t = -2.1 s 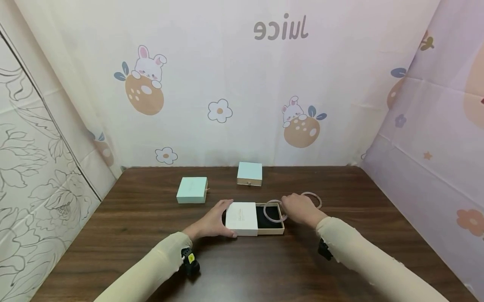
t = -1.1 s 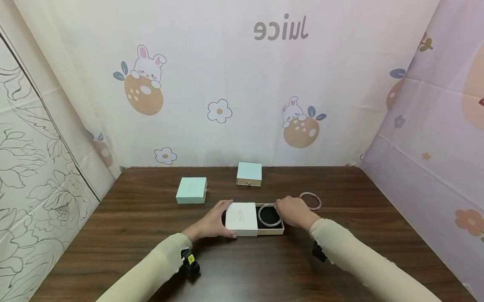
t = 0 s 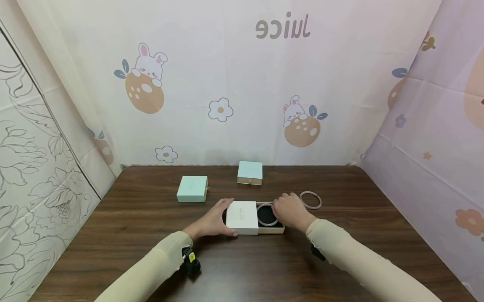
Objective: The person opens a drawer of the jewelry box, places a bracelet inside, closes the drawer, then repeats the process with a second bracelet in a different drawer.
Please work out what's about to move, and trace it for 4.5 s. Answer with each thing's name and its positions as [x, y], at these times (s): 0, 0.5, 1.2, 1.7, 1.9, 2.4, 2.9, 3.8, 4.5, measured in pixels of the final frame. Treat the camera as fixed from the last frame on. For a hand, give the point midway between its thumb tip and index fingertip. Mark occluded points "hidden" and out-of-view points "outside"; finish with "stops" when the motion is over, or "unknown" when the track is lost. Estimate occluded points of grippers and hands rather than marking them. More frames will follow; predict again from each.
right hand: [285, 210] [285, 211] [288, 211] [294, 214] [294, 218] [291, 219] [289, 219] [285, 219] [281, 220]

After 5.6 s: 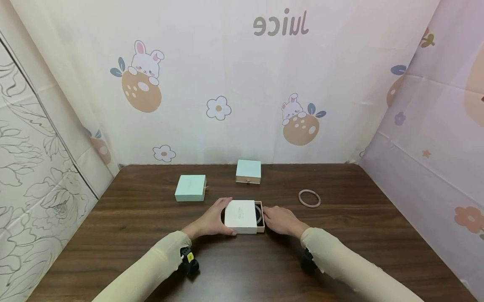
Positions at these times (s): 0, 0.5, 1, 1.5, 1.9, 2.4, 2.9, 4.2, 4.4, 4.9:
white jewelry box with drawer: [242, 216] [241, 217] [241, 217] [241, 216] [241, 217] [241, 217] [241, 216] [242, 215] [246, 217] [256, 212]
left hand: [242, 215] [242, 216] [242, 217] [242, 215] [242, 215] [238, 215] [236, 223] [239, 219] [241, 219] [247, 211]
right hand: [272, 219] [266, 219] [264, 220] [263, 219] [263, 218] [266, 214] [260, 203] [264, 214] [269, 217] [280, 218]

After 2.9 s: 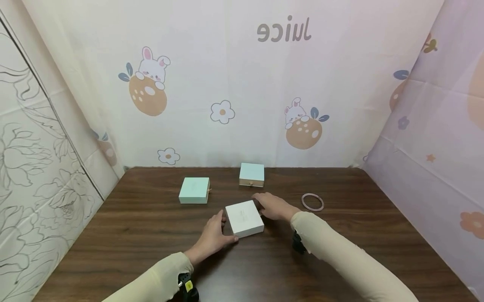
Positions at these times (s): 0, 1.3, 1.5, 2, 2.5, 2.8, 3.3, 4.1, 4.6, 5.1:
white jewelry box with drawer: [244, 218] [245, 218] [249, 219] [259, 214] [266, 202] [269, 195] [276, 180] [281, 168] [283, 170] [282, 175]
left hand: [238, 225] [241, 222] [244, 222] [250, 213] [255, 195] [258, 187] [267, 171] [282, 169] [284, 176] [283, 177]
right hand: [263, 206] [267, 217] [272, 220] [283, 221] [289, 214] [291, 208] [296, 194] [301, 179] [302, 180] [302, 185]

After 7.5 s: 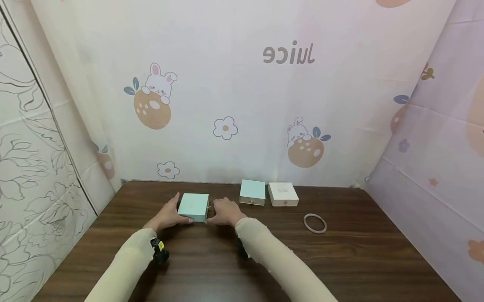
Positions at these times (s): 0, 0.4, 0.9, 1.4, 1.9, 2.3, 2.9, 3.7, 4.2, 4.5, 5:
mint green jewelry box with drawer: [194, 207] [194, 206] [193, 207] [197, 205] [214, 206] [225, 211] [236, 223] [239, 235] stops
left hand: [192, 207] [194, 207] [195, 207] [199, 205] [214, 207] [226, 213] [239, 225] [240, 237] [240, 238] [241, 237] [239, 234]
right hand: [216, 215] [212, 215] [210, 216] [215, 215] [231, 215] [243, 222] [255, 235] [258, 246] [258, 245] [262, 242] [264, 237]

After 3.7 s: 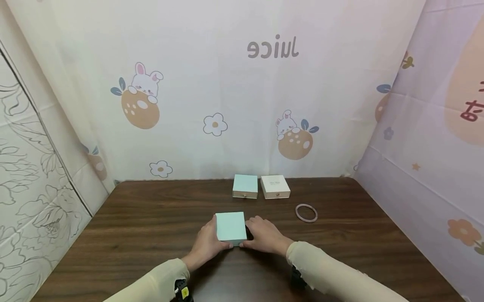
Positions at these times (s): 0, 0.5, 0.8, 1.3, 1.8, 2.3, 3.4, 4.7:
right hand: [250, 238] [249, 238] [254, 234] [255, 229] [253, 229] [255, 231] [258, 231] [267, 232]

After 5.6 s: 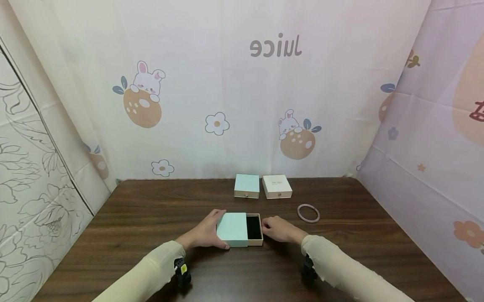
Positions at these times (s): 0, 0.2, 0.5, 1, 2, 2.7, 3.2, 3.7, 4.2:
right hand: [271, 232] [272, 232] [272, 232] [273, 232] [276, 232] [277, 232] [282, 229] [302, 215] [317, 206]

